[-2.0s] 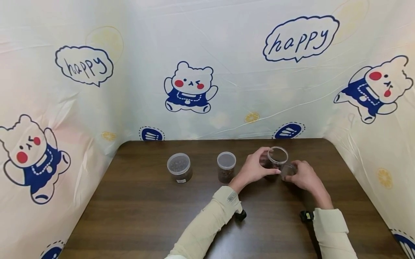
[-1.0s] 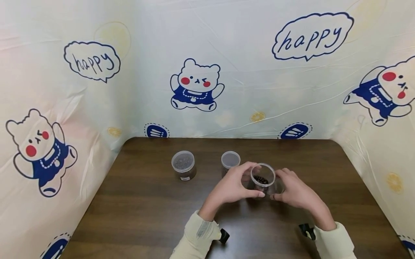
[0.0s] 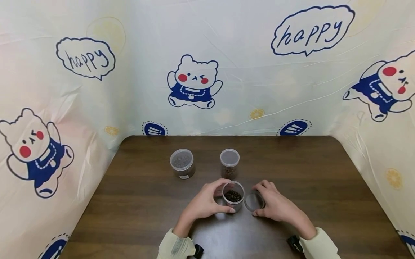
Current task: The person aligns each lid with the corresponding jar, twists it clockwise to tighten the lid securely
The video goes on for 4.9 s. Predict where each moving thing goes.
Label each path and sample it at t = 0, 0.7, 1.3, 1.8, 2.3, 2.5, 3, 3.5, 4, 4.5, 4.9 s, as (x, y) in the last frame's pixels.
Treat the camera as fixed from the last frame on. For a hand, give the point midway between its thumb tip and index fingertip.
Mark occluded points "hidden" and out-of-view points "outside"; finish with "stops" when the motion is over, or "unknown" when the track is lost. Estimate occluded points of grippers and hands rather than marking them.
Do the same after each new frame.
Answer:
clear round plastic lid: (254, 201) (255, 201) (256, 199) (257, 201) (257, 201) (256, 200) (257, 196) (252, 188) (240, 187) (233, 190) (232, 190)
right hand: (246, 202) (248, 202) (251, 200) (251, 201) (251, 202) (249, 201) (249, 196) (242, 188) (231, 189) (224, 192) (224, 191)

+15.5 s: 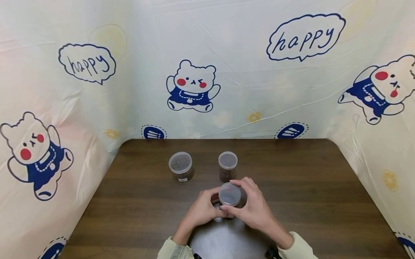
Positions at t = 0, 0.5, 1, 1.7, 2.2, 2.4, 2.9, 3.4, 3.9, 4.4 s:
clear plastic jar with dark beans: (229, 202) (229, 202) (229, 203) (230, 204) (236, 197) (240, 192) (257, 183) (271, 173) (276, 167) (280, 166)
clear round plastic lid: (230, 194) (230, 194) (230, 194) (231, 195) (237, 187) (241, 183) (260, 173) (275, 164) (279, 159) (283, 158)
left hand: (227, 203) (227, 203) (224, 202) (223, 201) (228, 193) (232, 189) (249, 179) (264, 170) (268, 165) (273, 164)
right hand: (219, 195) (220, 196) (223, 201) (225, 205) (232, 198) (236, 194) (252, 185) (266, 175) (271, 171) (276, 170)

